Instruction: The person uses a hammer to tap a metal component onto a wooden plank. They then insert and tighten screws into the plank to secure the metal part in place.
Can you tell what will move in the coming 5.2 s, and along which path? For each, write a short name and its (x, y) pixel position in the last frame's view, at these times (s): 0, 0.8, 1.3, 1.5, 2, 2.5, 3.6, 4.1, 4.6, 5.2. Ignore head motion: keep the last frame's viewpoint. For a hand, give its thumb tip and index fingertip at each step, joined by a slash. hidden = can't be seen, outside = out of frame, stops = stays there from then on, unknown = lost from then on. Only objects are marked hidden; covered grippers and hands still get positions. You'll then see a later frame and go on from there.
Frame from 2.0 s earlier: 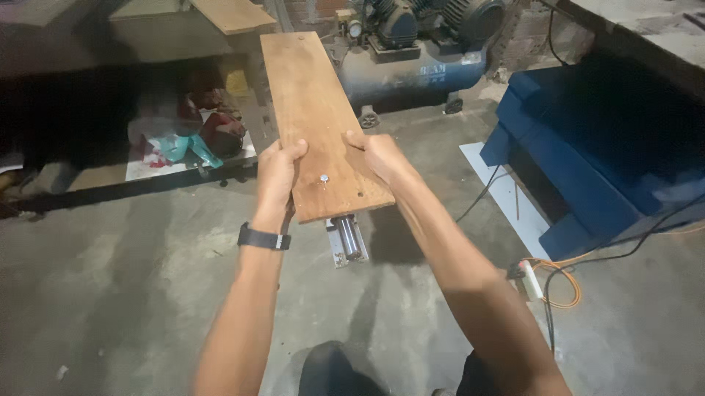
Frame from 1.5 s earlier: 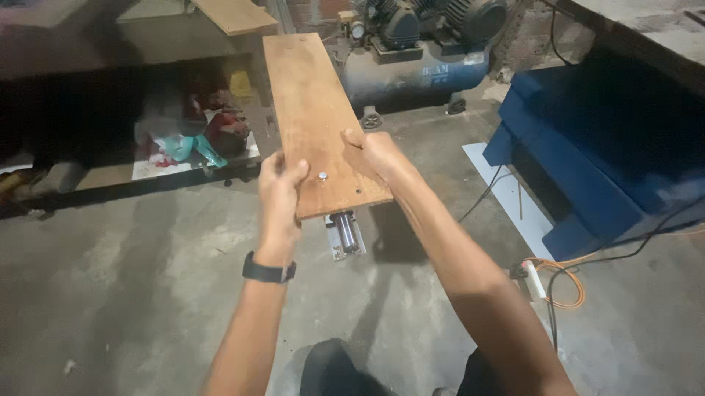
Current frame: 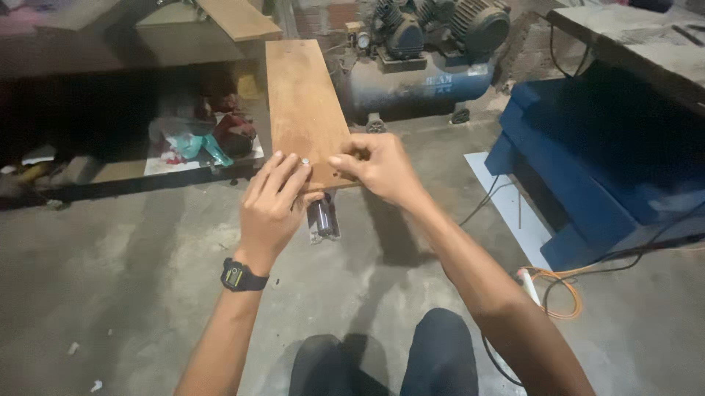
wooden plank with drilled holes: (307, 112) (307, 107) (311, 109) (319, 109) (326, 118) (321, 124) (325, 118) (318, 116) (309, 109) (306, 107)
left hand: (325, 194)/(308, 168) (319, 186)/(302, 159) (321, 185)/(303, 159) (327, 183)/(313, 157) (322, 179)/(325, 161) (321, 173)/(330, 162) (319, 177)/(329, 160) (313, 171)/(330, 159) (326, 167)/(331, 163) (325, 166)/(319, 158)
right hand: (333, 159)/(336, 162) (327, 156)/(330, 158) (327, 165)/(333, 150) (343, 193)/(359, 159) (329, 203)/(334, 167) (327, 193)/(316, 180) (332, 189)/(335, 174) (328, 189)/(331, 180) (327, 194)/(333, 171) (328, 191)/(332, 169)

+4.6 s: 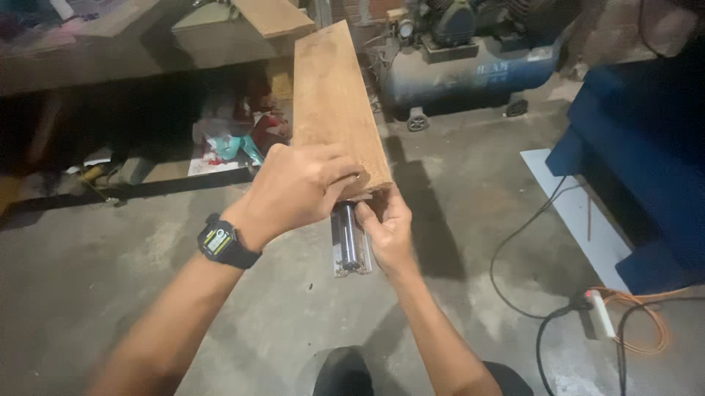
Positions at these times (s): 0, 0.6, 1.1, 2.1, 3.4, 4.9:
wooden plank with drilled holes: (335, 106) (331, 104) (340, 108) (330, 119) (311, 110) (317, 111)
left hand: (353, 177)/(359, 172) (352, 176)/(345, 166) (349, 207)/(356, 172) (326, 204)/(287, 177) (325, 190)/(330, 168) (345, 200)/(336, 175)
right hand: (357, 205)/(364, 177) (358, 202)/(363, 177) (356, 201)/(361, 178) (364, 201)/(373, 171) (365, 201)/(366, 179) (326, 177)/(331, 159)

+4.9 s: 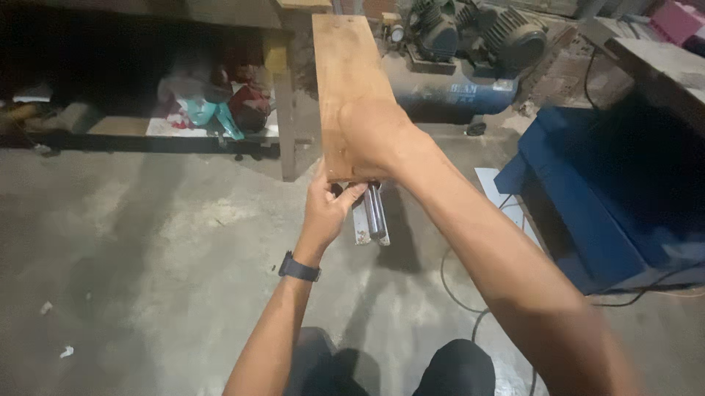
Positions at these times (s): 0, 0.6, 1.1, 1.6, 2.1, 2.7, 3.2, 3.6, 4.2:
wooden plank with drilled holes: (352, 90) (357, 92) (356, 90) (363, 87) (361, 88) (365, 94) (366, 95) (364, 103) (365, 104)
silver screw: hidden hidden (343, 145) (348, 121) (369, 117) (376, 115) stops
right hand: (350, 154)/(356, 139) (350, 150)/(356, 136) (361, 161)/(361, 140) (363, 140)/(362, 133) (378, 113)/(374, 109) (417, 155)/(411, 134) (390, 155)/(394, 155) (401, 153)/(399, 158) (401, 160)/(407, 165)

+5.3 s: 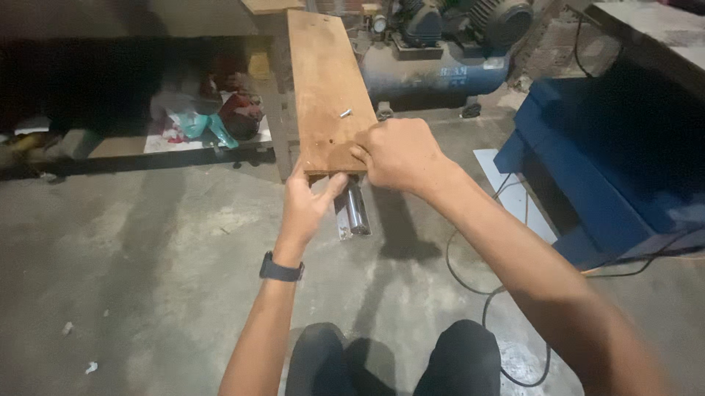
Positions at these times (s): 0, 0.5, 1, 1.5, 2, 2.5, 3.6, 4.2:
wooden plank with drilled holes: (332, 90) (329, 91) (328, 92) (330, 91) (329, 91) (338, 90) (338, 103) (339, 104)
left hand: (346, 178)/(327, 144) (349, 178)/(326, 142) (349, 181)/(278, 132) (339, 175)/(313, 141) (330, 166)/(304, 141) (330, 163)/(306, 135) (340, 178)/(310, 137) (337, 176)/(319, 152)
right hand: (355, 151)/(367, 153) (352, 151)/(372, 157) (350, 149)/(367, 164) (366, 154)/(377, 156) (369, 157)/(369, 159) (391, 177)/(362, 148) (375, 173)/(362, 163) (379, 178)/(365, 167)

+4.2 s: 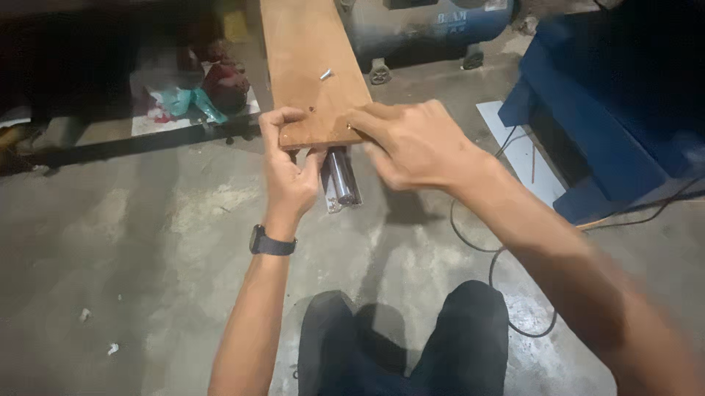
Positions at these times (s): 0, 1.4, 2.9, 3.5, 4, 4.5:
wooden plank with drilled holes: (312, 55) (299, 50) (299, 60) (294, 67) (287, 76) (282, 83)
metal linear bearing block: (336, 150) (335, 153) (331, 149) (323, 149) stops
right hand: (363, 137)/(346, 127) (343, 127)/(353, 124) (374, 118)/(366, 119) (377, 119)/(363, 128) (382, 115)/(374, 129) (397, 114)/(388, 119)

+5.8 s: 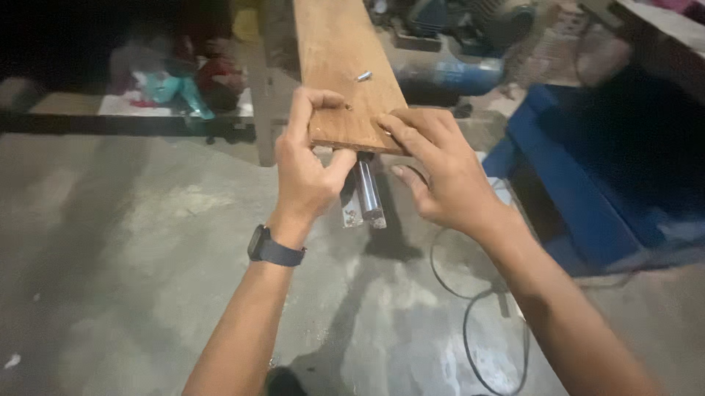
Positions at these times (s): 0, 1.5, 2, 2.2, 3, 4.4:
wooden plank with drilled holes: (346, 57) (376, 68) (368, 68) (367, 68) (378, 99) (410, 153)
silver screw: (389, 133) hidden hidden hidden hidden (426, 249)
metal linear bearing block: (361, 156) (358, 156) (359, 171) (359, 175) (366, 219) (395, 287)
left hand: (343, 146)/(337, 103) (346, 136)/(401, 118) (337, 147)/(379, 132) (329, 153)/(376, 136) (343, 198)/(395, 181) (377, 267)/(426, 244)
right hand: (393, 164)/(382, 122) (359, 162)/(363, 130) (359, 181)/(364, 137) (359, 183)/(357, 150) (365, 220)/(367, 172) (405, 258)/(392, 212)

